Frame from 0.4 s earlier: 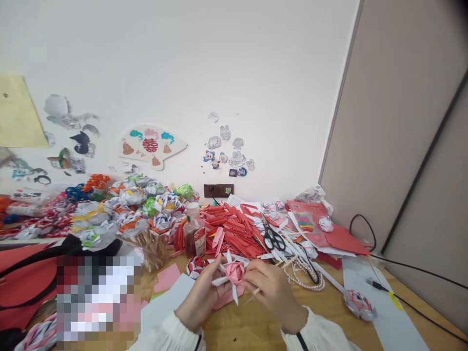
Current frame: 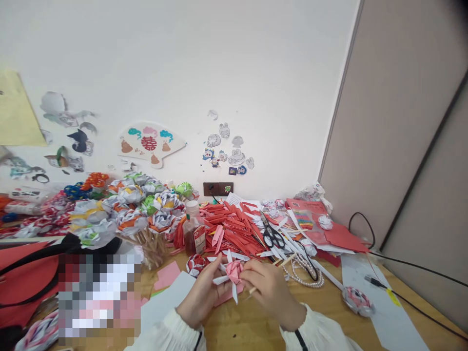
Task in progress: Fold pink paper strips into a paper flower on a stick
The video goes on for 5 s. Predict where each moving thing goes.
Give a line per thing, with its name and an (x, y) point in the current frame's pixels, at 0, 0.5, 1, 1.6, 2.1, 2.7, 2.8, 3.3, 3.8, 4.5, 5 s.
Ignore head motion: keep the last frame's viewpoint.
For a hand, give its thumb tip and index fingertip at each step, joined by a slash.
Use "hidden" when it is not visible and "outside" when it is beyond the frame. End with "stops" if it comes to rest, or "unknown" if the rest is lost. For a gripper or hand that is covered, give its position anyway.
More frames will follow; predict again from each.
left hand: (227, 255)/(230, 261) (227, 256)/(234, 261) (224, 254)/(229, 254) (225, 254)/(232, 258) (226, 258)/(232, 259) (224, 259)/(228, 259) (224, 260)/(228, 260) (231, 269)/(233, 268) (234, 276)/(234, 272) (219, 256)/(226, 256) (220, 253)/(226, 257)
right hand: (242, 280)/(238, 282) (239, 286)/(243, 287) (242, 274)/(241, 278) (243, 271)/(246, 273) (249, 265)/(245, 269) (246, 268)/(243, 269) (246, 269)/(244, 271) (251, 267)/(247, 272) (253, 268)/(250, 272) (249, 265)/(241, 263) (246, 268)/(235, 263)

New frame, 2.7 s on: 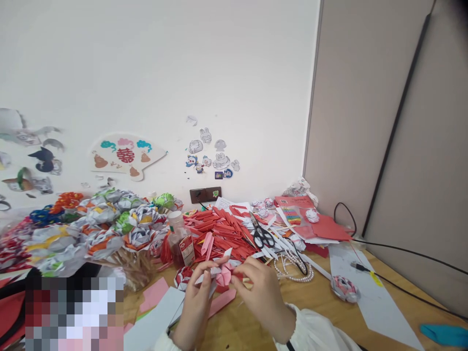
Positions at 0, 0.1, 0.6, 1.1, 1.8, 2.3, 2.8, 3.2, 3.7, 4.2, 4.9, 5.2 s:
pink and white paper flower: (223, 276) (222, 276) (223, 277) (224, 276) (221, 278) (218, 279) (203, 263) (205, 257) (226, 264) (226, 276) (228, 277) (232, 275)
left hand: (210, 269)/(216, 268) (211, 271)/(217, 269) (218, 280)/(221, 278) (221, 286)/(222, 282) (205, 267)/(213, 266) (207, 264)/(215, 267) (202, 266)/(201, 257) (196, 260)/(194, 256) (205, 267)/(210, 261) (228, 266)/(232, 263) (228, 269)/(223, 273) (229, 268)/(221, 273)
right hand: (235, 275)/(232, 277) (235, 276)/(233, 278) (240, 273)/(237, 279) (242, 273)/(239, 278) (238, 272)/(229, 271) (234, 275)/(223, 271) (224, 293)/(226, 291) (220, 266)/(218, 266) (234, 250)/(234, 254) (230, 259)/(229, 259) (232, 262)/(229, 262) (236, 263)/(232, 258)

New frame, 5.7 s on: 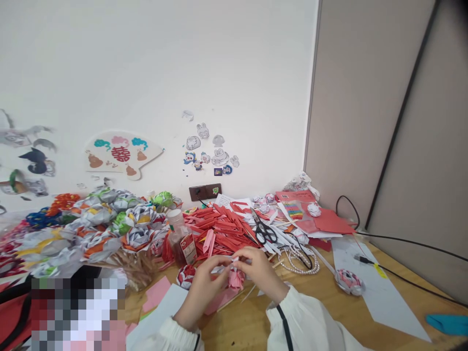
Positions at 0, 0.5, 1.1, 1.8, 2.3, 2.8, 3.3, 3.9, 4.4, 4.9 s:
pink and white paper flower: (235, 276) (230, 272) (231, 272) (230, 274) (230, 275) (235, 287) (239, 296) (236, 292) (234, 300) (229, 296)
left hand: (230, 268)/(232, 265) (228, 268)/(231, 262) (228, 267)/(227, 264) (228, 267)/(225, 266) (229, 267)/(227, 267) (237, 276)/(233, 273) (237, 286)/(233, 284) (232, 287)/(229, 281) (230, 293)/(232, 289) (228, 280)/(228, 284)
right hand: (235, 263)/(230, 261) (231, 264)/(227, 256) (233, 262)/(231, 260) (234, 263)/(231, 261) (234, 262)/(232, 262) (237, 272)/(239, 270) (241, 281)/(238, 278) (237, 276)/(237, 275) (235, 288)/(233, 285) (230, 286)/(225, 286)

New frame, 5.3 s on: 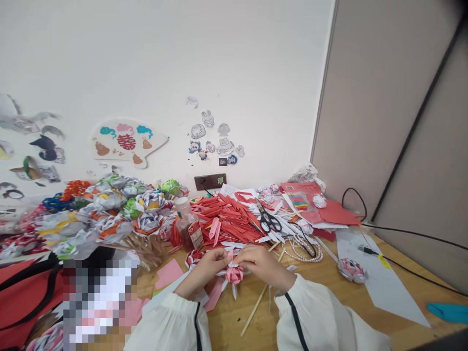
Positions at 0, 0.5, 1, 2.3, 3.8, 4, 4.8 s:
pink and white paper flower: (234, 274) (237, 274) (232, 273) (241, 270) (238, 265) (240, 272) (240, 274)
left hand: (236, 258)/(227, 264) (238, 256)/(229, 264) (235, 253)/(228, 263) (240, 256)/(236, 255) (237, 254)/(235, 253) (239, 257)/(235, 260) (238, 262)/(236, 264)
right hand: (237, 264)/(230, 266) (238, 262)/(229, 262) (235, 269)/(228, 272) (242, 254)/(239, 250) (241, 253)/(239, 252) (240, 260)/(240, 253) (240, 258)/(240, 258)

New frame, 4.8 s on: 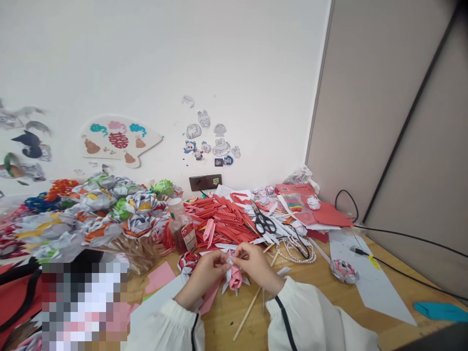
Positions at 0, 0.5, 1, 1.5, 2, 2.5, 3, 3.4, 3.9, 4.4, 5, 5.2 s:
pink and white paper flower: (234, 276) (232, 281) (231, 278) (230, 282) (233, 262) (235, 274) (233, 269) (234, 271) (232, 278) stops
left hand: (232, 264)/(230, 266) (226, 270)/(229, 275) (228, 262)/(227, 265) (230, 265)/(224, 269) (227, 260)/(222, 260) (236, 264)/(229, 266) (236, 261)/(230, 257) (236, 262)/(230, 259) (235, 268)/(226, 267) (230, 270)/(230, 271) (231, 264)/(226, 265) (230, 260)/(224, 263)
right hand: (234, 260)/(234, 260) (236, 266)/(231, 268) (236, 264)/(228, 268) (237, 269)/(226, 276) (237, 252)/(234, 247) (233, 264)/(234, 260) (234, 260)/(235, 254) (232, 262)/(236, 258) (231, 267)/(235, 262) (231, 269)/(231, 268) (230, 267)/(225, 269) (233, 267)/(226, 270)

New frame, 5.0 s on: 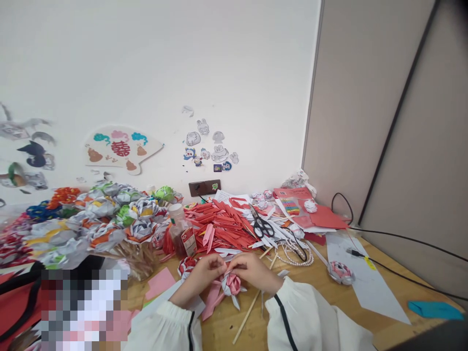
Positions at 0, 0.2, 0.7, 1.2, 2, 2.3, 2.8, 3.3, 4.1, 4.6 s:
pink and white paper flower: (231, 283) (230, 282) (231, 279) (230, 260) (236, 274) (233, 273) (232, 286) (228, 292) (227, 284) (227, 287)
left hand: (230, 268)/(225, 270) (229, 264)/(224, 268) (230, 260)/(224, 265) (223, 251)/(220, 254) (232, 265)/(230, 265) (231, 266)/(231, 269) (232, 272)/(224, 274) (231, 281)/(224, 281) (227, 273)/(224, 273) (227, 271)/(222, 271)
right hand: (230, 271)/(225, 273) (233, 271)/(225, 274) (240, 267)/(224, 273) (240, 249)/(236, 245) (233, 264)/(236, 257) (232, 265)/(234, 262) (232, 272)/(232, 269) (233, 278)/(232, 278) (229, 274)/(223, 274) (231, 274)/(220, 282)

